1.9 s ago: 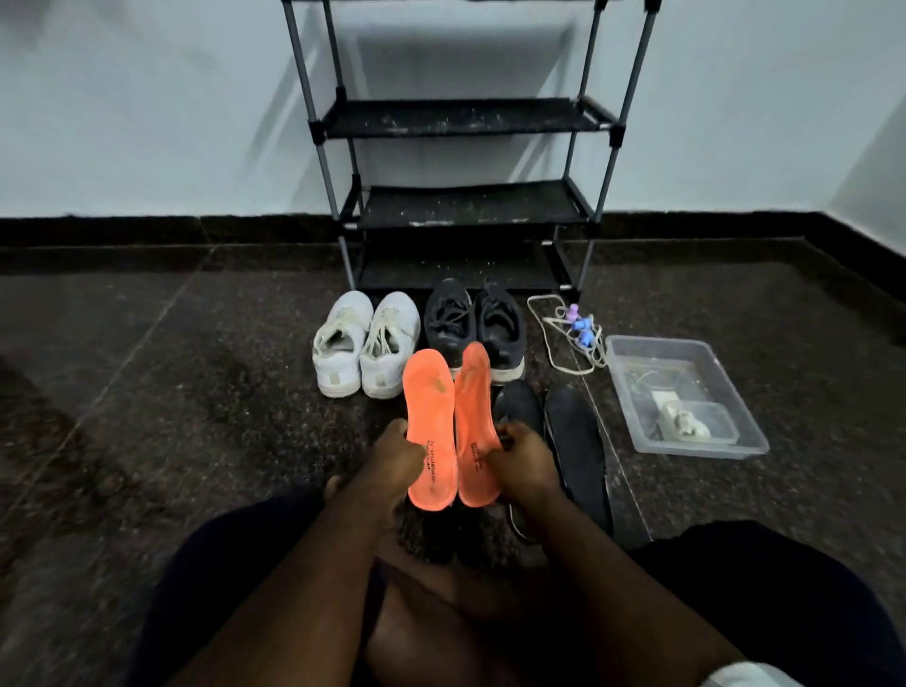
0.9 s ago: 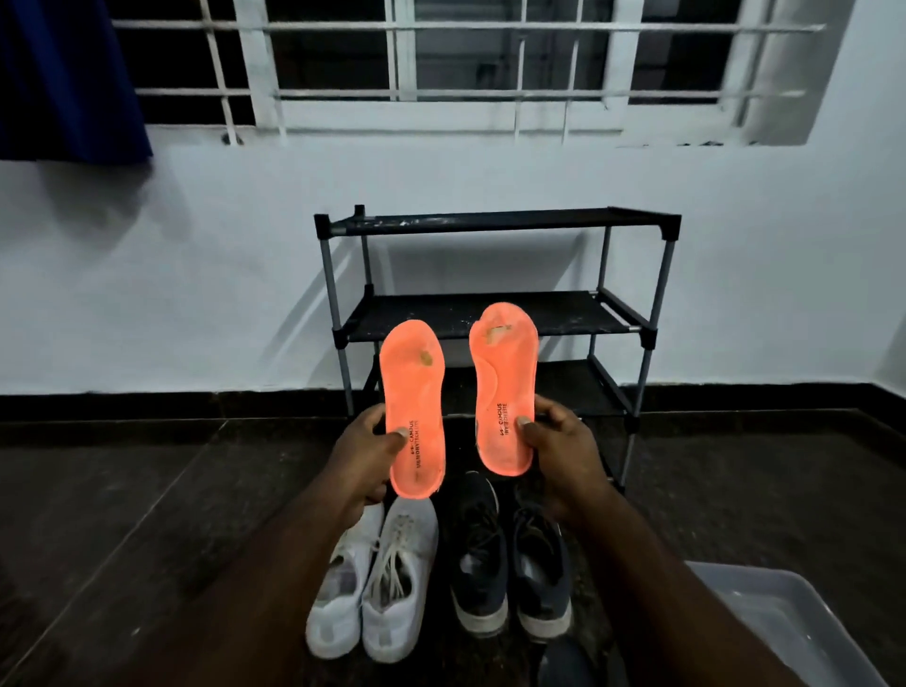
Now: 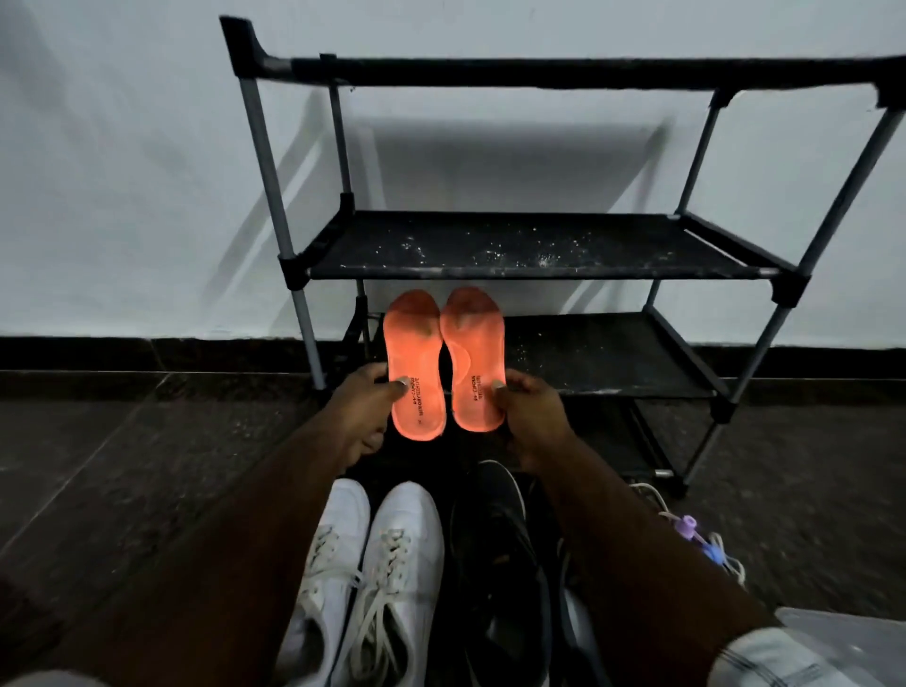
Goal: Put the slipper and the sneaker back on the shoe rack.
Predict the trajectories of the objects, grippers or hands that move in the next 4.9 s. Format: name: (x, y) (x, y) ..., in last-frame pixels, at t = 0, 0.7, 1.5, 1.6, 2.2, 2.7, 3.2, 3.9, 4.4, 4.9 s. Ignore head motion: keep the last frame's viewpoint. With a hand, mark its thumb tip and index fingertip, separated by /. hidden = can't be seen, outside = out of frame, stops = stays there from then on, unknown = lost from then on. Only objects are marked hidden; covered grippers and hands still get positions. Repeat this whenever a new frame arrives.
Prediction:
black insole: outside outside outside outside outside outside outside (584, 457) (573, 340) (558, 362)
black insole: outside outside outside outside outside outside outside (690, 435) (616, 332) (605, 356)
left hand: (402, 377)/(405, 369) (401, 412)/(400, 386) (404, 401)/(399, 391) (386, 395)/(377, 390) outside outside outside (547, 474)/(538, 478) (544, 358)/(542, 359) (536, 374)/(517, 375)
right hand: (486, 388)/(482, 379) (489, 415)/(493, 393) (478, 403)/(487, 403) (485, 401)/(499, 413) outside outside outside (678, 452)/(674, 459) (618, 351)/(631, 354) (619, 374)/(629, 377)

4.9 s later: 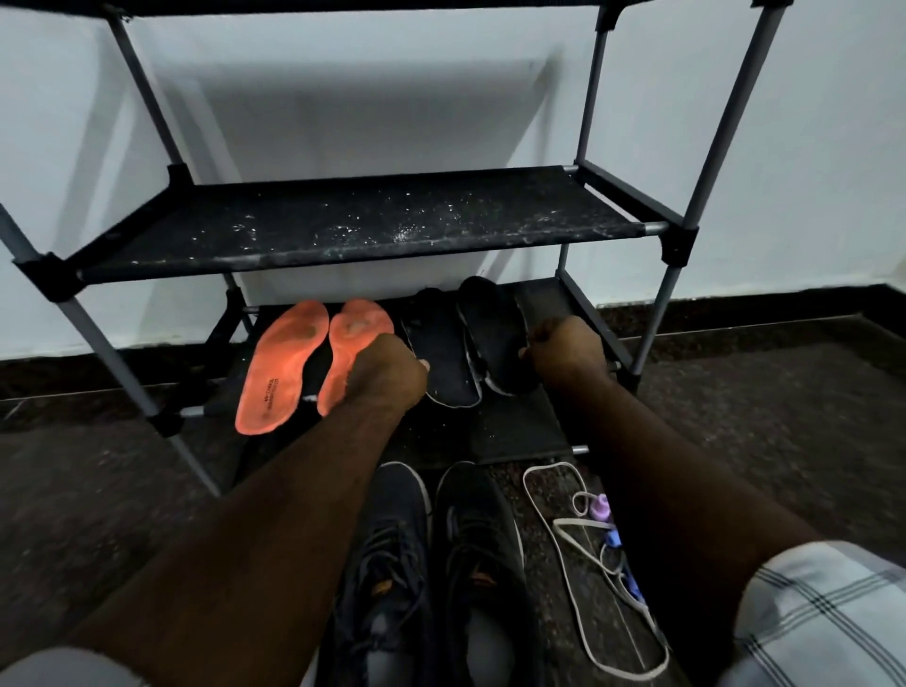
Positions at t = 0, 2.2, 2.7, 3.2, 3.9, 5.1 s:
black insole: (440, 348) (421, 339) stops
white sneaker: hidden hidden hidden (130, 212) (192, 103) (188, 85)

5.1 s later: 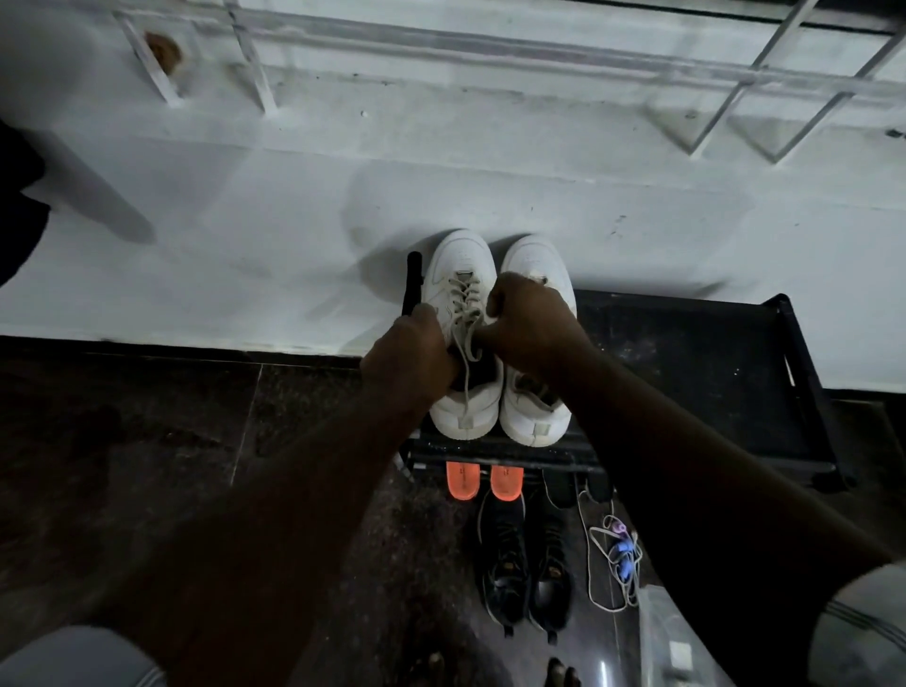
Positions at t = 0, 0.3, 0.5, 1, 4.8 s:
black sneaker: (549, 567) (549, 567) (549, 567) (549, 567) outside
left hand: (459, 350)/(428, 329) (458, 351)/(428, 342) (457, 348)/(431, 341) (480, 370)/(454, 387) unknown
right hand: (481, 328)/(490, 314) (478, 345)/(474, 347) (460, 343)/(472, 327) (589, 332)/(562, 304) outside

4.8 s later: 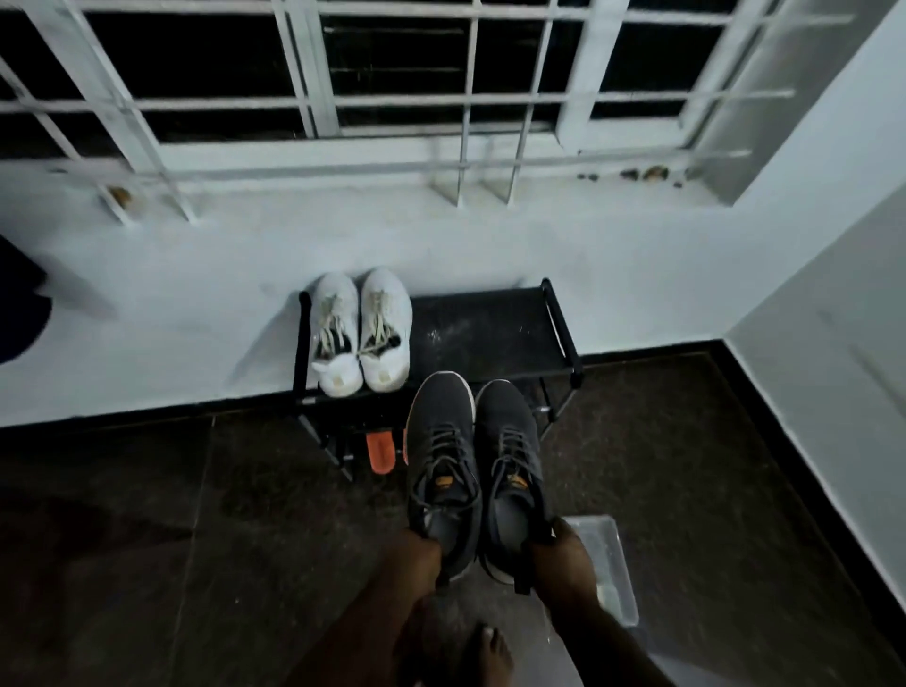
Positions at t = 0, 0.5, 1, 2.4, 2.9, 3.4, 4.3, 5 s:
black sneaker: hidden (444, 338) (427, 344) (441, 297) (441, 297) (441, 297) (438, 313) (441, 316)
black sneaker: (511, 479) (501, 337) (495, 314) stops
right hand: (529, 559)/(525, 528) (521, 374)/(521, 363) (515, 333)/(515, 324) (508, 323)/(505, 313) (499, 323)/(499, 319) (506, 324)/(509, 323) (457, 299)/(458, 293) (456, 337)/(462, 336)

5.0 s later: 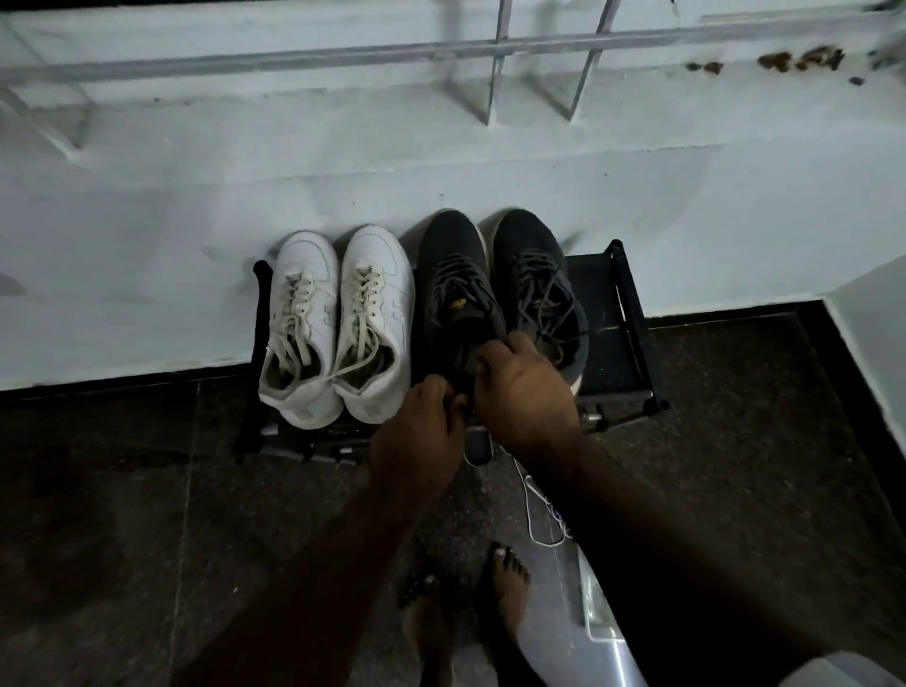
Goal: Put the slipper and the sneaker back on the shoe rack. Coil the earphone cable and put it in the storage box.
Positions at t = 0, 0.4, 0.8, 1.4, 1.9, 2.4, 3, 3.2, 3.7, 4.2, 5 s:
clear plastic storage box: (599, 602) (599, 602) (599, 602) (599, 602) (599, 602) (599, 602) (555, 675) outside (498, 666) (495, 650) (494, 618)
left hand: (459, 404)/(449, 410) (472, 456)/(463, 444) (487, 563)/(477, 551) (498, 522)/(497, 503) (507, 647)/(501, 624) (496, 611)/(494, 601) (480, 599)/(478, 593) (469, 604)/(469, 595) (474, 583)/(473, 560) (473, 583)/(470, 560) (478, 555)/(478, 536)
right hand: (479, 371)/(487, 366) (481, 425)/(479, 386) (502, 567)/(501, 539) (510, 510)/(512, 505) (550, 635)/(553, 616) (578, 608)/(578, 597) (536, 620)/(535, 608) (502, 638)/(502, 626) (494, 639)/(497, 629) (513, 630)/(509, 613) (548, 535)/(551, 532)

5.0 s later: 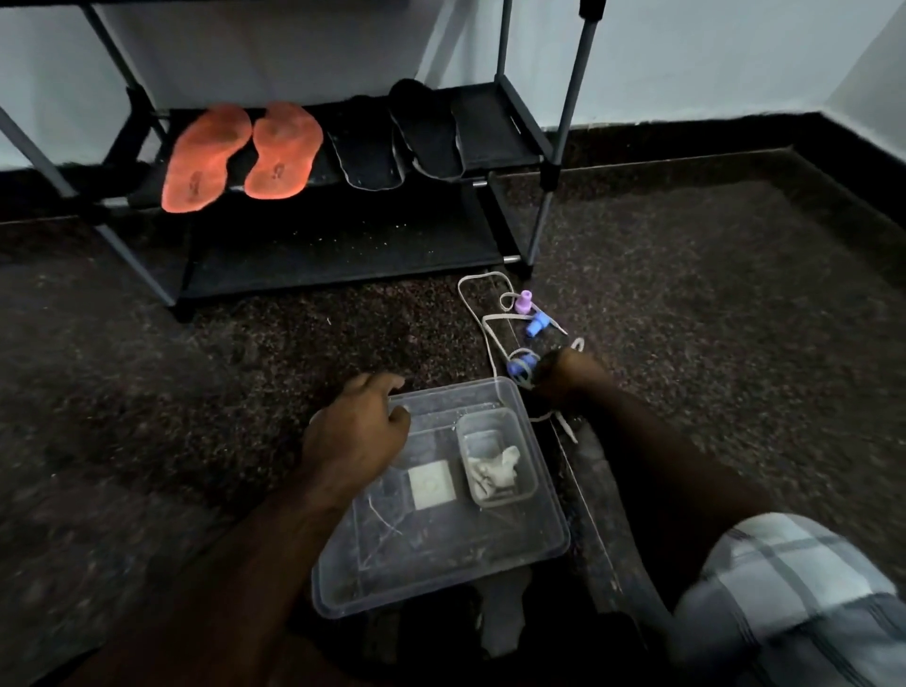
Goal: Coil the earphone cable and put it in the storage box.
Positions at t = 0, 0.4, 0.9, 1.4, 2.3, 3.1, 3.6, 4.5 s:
clear plastic storage box: (436, 494) (436, 496) (434, 513) stops
white cable: (520, 348) (528, 331) (489, 362) (451, 387) (413, 361) (419, 369) (414, 389) (429, 386)
left hand: (401, 403)/(400, 374) (406, 404)/(404, 375) (444, 379)/(435, 323) (412, 372)/(425, 316) (323, 366)/(329, 363) (373, 349)/(396, 352) (389, 357)/(413, 361) (408, 374)/(420, 385)
right hand: (534, 374)/(540, 381) (564, 322)/(558, 327) (469, 299)/(463, 325) (377, 340)/(394, 382) (483, 336)/(505, 358) (454, 354)/(467, 389) (414, 379)/(387, 406) (440, 384)/(423, 411)

